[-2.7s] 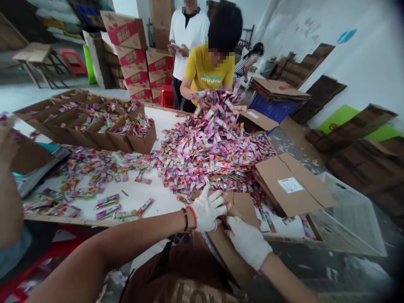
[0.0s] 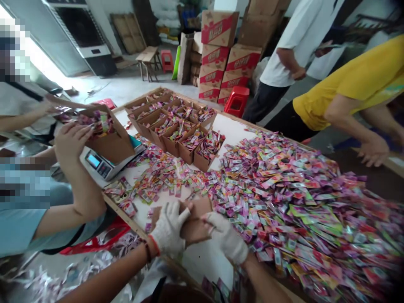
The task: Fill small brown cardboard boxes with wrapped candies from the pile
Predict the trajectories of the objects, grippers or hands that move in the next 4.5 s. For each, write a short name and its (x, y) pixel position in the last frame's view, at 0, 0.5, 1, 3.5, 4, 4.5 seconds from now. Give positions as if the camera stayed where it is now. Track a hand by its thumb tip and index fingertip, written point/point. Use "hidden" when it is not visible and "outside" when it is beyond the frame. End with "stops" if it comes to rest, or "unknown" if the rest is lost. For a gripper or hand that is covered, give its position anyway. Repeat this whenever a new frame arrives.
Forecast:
small brown cardboard box: (188, 221) (189, 230) (195, 231) (196, 236) (213, 232) (215, 242)
left hand: (184, 241)/(189, 205) (175, 222)/(173, 222) (181, 225)/(179, 225) (184, 230)/(182, 229) (198, 233)/(201, 235) (195, 214)/(194, 203)
right hand: (210, 220)/(204, 216) (239, 205)/(243, 197) unknown

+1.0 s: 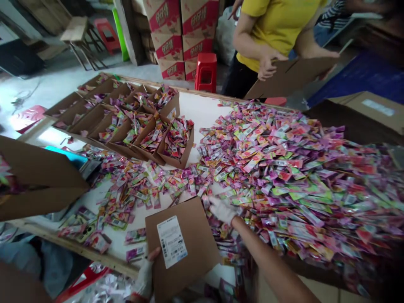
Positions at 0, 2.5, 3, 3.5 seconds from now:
small brown cardboard box: (181, 246) (184, 249) (201, 241) (200, 264)
left hand: (162, 249)/(163, 244) (167, 252)/(167, 247) (183, 252)/(190, 248) (169, 239)/(169, 220)

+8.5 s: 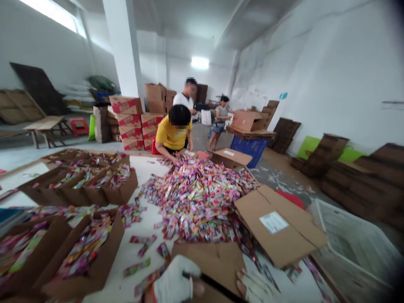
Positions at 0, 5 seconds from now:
small brown cardboard box: (211, 290) (156, 263)
left hand: (201, 288)/(202, 275) (141, 275)/(150, 272)

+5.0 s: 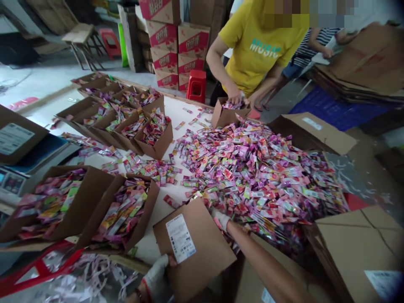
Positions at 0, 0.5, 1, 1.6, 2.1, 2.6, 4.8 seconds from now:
small brown cardboard box: (123, 213) (123, 213) (123, 213) (123, 213) (123, 213) (120, 216) (103, 245)
small brown cardboard box: (193, 248) (196, 253) (200, 260) (191, 270) (192, 263) hidden (153, 257)

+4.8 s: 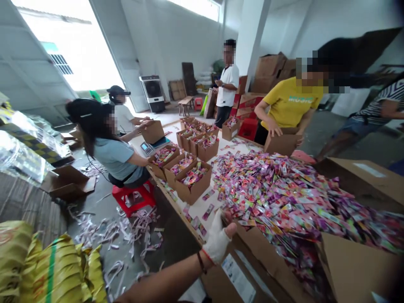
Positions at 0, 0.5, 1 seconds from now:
small brown cardboard box: (249, 271) (289, 279) (276, 296)
left hand: (234, 225)/(229, 218) outside/(267, 241) (260, 282)/(250, 277)

